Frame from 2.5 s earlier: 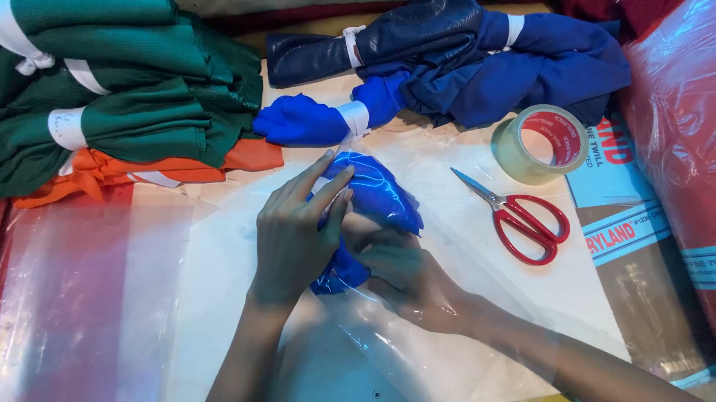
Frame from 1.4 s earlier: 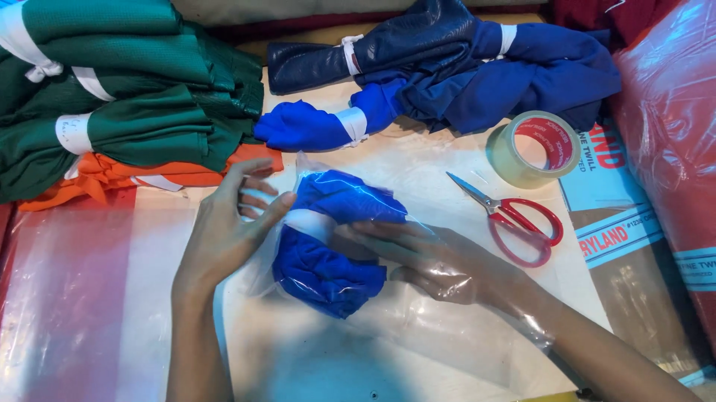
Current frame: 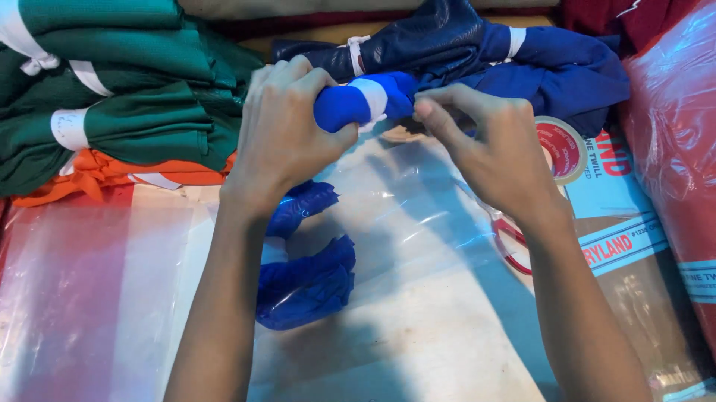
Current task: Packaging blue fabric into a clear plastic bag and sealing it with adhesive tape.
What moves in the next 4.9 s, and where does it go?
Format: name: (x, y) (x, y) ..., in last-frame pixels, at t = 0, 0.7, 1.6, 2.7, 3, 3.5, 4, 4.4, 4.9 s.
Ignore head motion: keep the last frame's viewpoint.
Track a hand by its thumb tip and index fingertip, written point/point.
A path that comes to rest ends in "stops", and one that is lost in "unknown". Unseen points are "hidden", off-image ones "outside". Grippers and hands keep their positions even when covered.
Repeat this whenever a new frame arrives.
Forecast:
royal blue fabric bundle with white band: (296, 259) (296, 259) (296, 259) (296, 259) (296, 259) (282, 273) (251, 268) stops
royal blue fabric bundle with white band: (356, 103) (376, 188) (407, 181) (414, 159) (419, 167) (625, 148) (575, 199) (563, 202) (493, 206)
clear plastic bag: (375, 234) (375, 234) (375, 234) (375, 234) (375, 234) (352, 242) (339, 250) (334, 246) (339, 253)
left hand: (360, 122)/(337, 89) (357, 267)/(376, 204) (355, 242)/(366, 190) (441, 151)/(378, 38) (443, 137)/(362, 30) (313, 239)/(303, 192) (414, 260)/(472, 238) (464, 245)/(467, 242) (478, 257)/(509, 246)
right hand: (416, 107)/(414, 104) (404, 128)/(419, 102) (412, 141)/(443, 71) (436, 178)/(411, 107) (444, 205)/(410, 135) (669, 165)/(634, 114) (604, 208)/(588, 159) (606, 211)/(578, 187) (483, 246)/(471, 185)

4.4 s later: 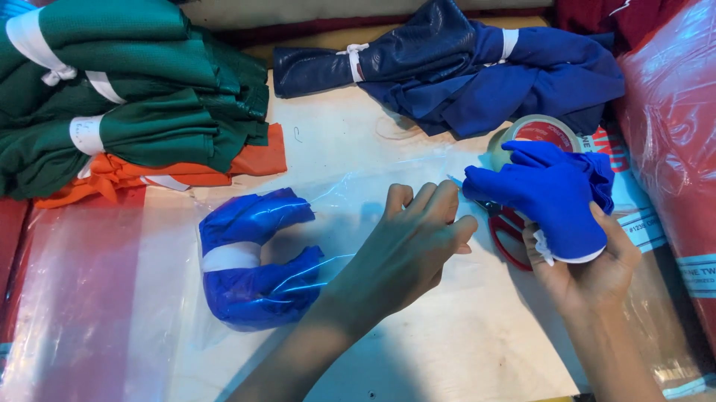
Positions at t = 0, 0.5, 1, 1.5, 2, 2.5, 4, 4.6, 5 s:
royal blue fabric bundle with white band: (248, 259) (248, 259) (248, 259) (282, 235) (285, 236) (286, 236) (293, 244) (296, 249) (290, 251)
royal blue fabric bundle with white band: (550, 195) (481, 200) (365, 236) (379, 219) (375, 221) (385, 226) (372, 236) (372, 234) (351, 232)
clear plastic bag: (330, 240) (334, 245) (342, 255) (368, 219) (370, 222) (380, 226) (373, 232) stops
left hand: (455, 238)/(457, 235) (468, 249)/(493, 237) (496, 264)/(492, 267) (288, 160)/(279, 142) (309, 169)/(311, 169) (323, 162)/(328, 162) (339, 163)/(346, 170) (327, 174)/(332, 173) (331, 171)/(334, 174)
right hand: (593, 204)/(569, 182) (473, 239)/(463, 181) (414, 210)/(400, 175) (391, 182)/(390, 192) (368, 187)/(363, 185) (425, 288)/(406, 249) (395, 281)/(366, 220) (407, 290)/(377, 181) (352, 296)/(346, 186)

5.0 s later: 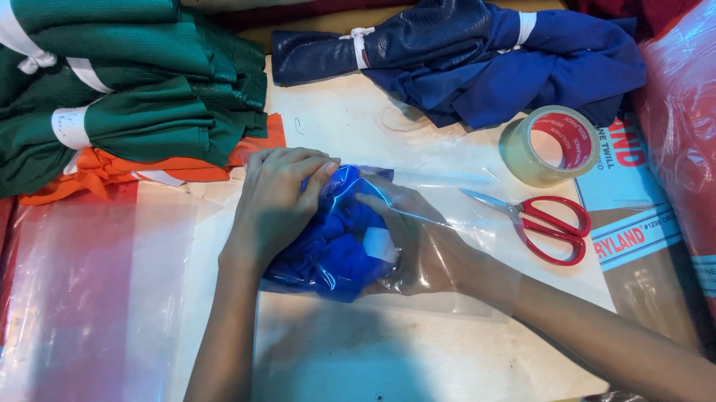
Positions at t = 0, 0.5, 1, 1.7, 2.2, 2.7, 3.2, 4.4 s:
royal blue fabric bundle with white band: (293, 251) (292, 245) (293, 246) (292, 249) (299, 331) (308, 331) (394, 294) (393, 306)
royal blue fabric bundle with white band: (358, 232) (357, 232) (362, 232) (365, 235) (349, 239) (340, 234) (376, 201) (379, 218)
clear plastic bag: (383, 232) (383, 229) (381, 232) (376, 235) (341, 256) (331, 252) (382, 212) (379, 220)
left hand: (336, 167)/(339, 169) (332, 152)/(338, 163) (335, 163)/(343, 170) (343, 176)/(345, 166) (296, 225)/(249, 245) (301, 184)/(301, 194) (329, 155)/(334, 153) (341, 179)/(343, 164)
right hand: (359, 300)/(352, 183) (437, 238)/(435, 231) (405, 220)/(414, 200) (431, 279)/(411, 228) (479, 237)/(476, 271) (395, 208)/(397, 200) (397, 153)/(396, 143) (393, 181)/(395, 167)

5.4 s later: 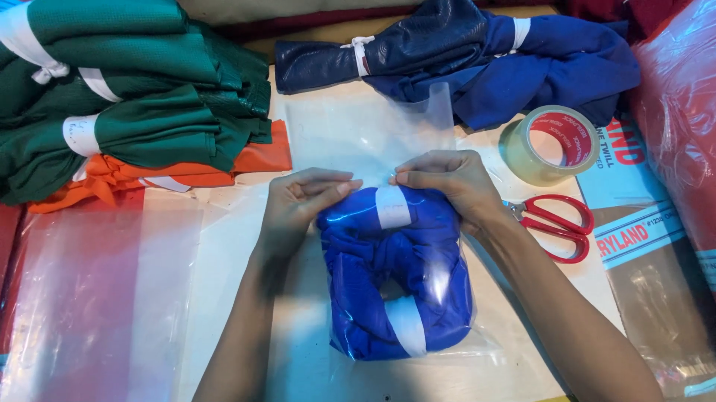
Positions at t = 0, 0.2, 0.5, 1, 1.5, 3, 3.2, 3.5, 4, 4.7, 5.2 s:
clear plastic bag: (386, 226) (386, 221) (384, 220) (381, 220) (380, 222) (385, 261) (380, 236) (376, 227) (380, 231) stops
left hand: (350, 187)/(353, 175) (336, 175)/(342, 169) (328, 172)/(339, 165) (351, 191)/(349, 167) (336, 191)/(346, 177) (292, 215)/(317, 157) (315, 190)/(318, 146) (300, 151)/(336, 173) (355, 190)/(347, 162) (343, 199)/(346, 187) (335, 200)/(343, 186)
right hand: (398, 182)/(400, 168) (398, 187)/(399, 166) (407, 191)/(402, 164) (406, 181)/(401, 160) (409, 179)/(403, 161) (445, 169)/(405, 160) (460, 179)/(400, 145) (413, 155)/(406, 161) (401, 183)/(408, 158) (400, 194)/(400, 177) (417, 194)/(402, 171)

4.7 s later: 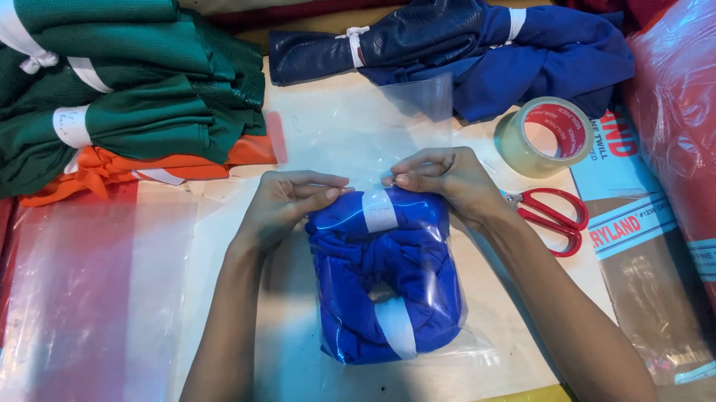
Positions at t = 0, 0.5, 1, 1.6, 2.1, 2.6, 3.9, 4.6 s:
royal blue fabric bundle with white band: (389, 315) (390, 315) (389, 312) (388, 309) (388, 307) (383, 299) (385, 289) (372, 284)
royal blue fabric bundle with white band: (378, 226) (375, 224) (375, 221) (376, 220) (375, 219) (372, 213) (375, 202) (364, 197)
clear plastic bag: (377, 226) (375, 224) (380, 255) (375, 221) (375, 219) (372, 215) (379, 243) (365, 239)
left hand: (338, 191)/(341, 180) (330, 192)/(338, 178) (327, 191)/(333, 180) (340, 189)/(334, 166) (323, 181)/(320, 166) (312, 174)/(313, 162) (311, 180)/(320, 185) (271, 170)/(287, 162)
right hand: (395, 185)/(395, 169) (412, 185)/(397, 163) (419, 181)/(413, 175) (395, 183)/(397, 155) (401, 178)/(399, 160) (413, 171)/(404, 154) (443, 157)/(429, 163) (414, 176)/(401, 131)

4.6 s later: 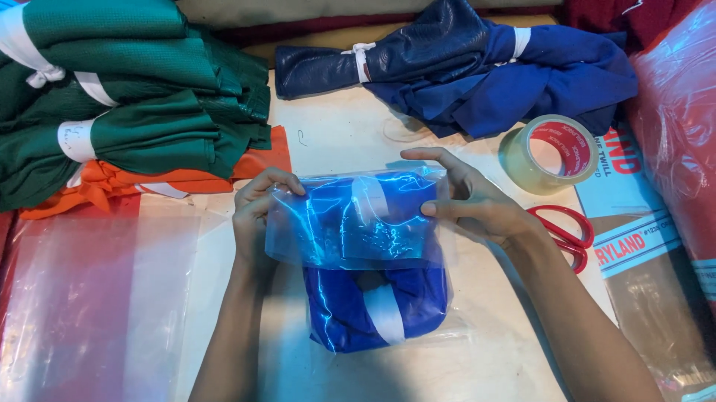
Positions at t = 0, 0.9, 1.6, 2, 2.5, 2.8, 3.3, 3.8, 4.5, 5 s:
royal blue fabric bundle with white band: (379, 304) (383, 249) (385, 251) (380, 243) (381, 239) (403, 230) (285, 208) (391, 209) (391, 232) (390, 233)
royal blue fabric bundle with white band: (371, 214) (384, 170) (383, 172) (372, 161) (380, 160) (385, 153) (333, 109) (408, 114) (371, 147) (371, 149)
clear plastic bag: (371, 257) (384, 208) (383, 209) (375, 196) (378, 199) (386, 195) (301, 156) (391, 153) (376, 184) (376, 191)
left hand: (277, 186)/(294, 177) (330, 192)/(323, 150) (305, 179)/(333, 160) (336, 206)/(321, 149) (375, 239)/(306, 158) (416, 298)/(415, 186) (236, 223)/(261, 154) (268, 207)/(306, 177) (358, 199)/(329, 159) (354, 195)/(322, 157)
right hand: (424, 196)/(409, 149) (458, 170)/(452, 115) (421, 216)/(456, 118) (420, 182)/(428, 134) (412, 188)/(427, 148) (421, 176)/(435, 149) (421, 174)/(401, 150) (437, 156)/(417, 147) (410, 185)/(407, 157) (414, 188)/(406, 145)

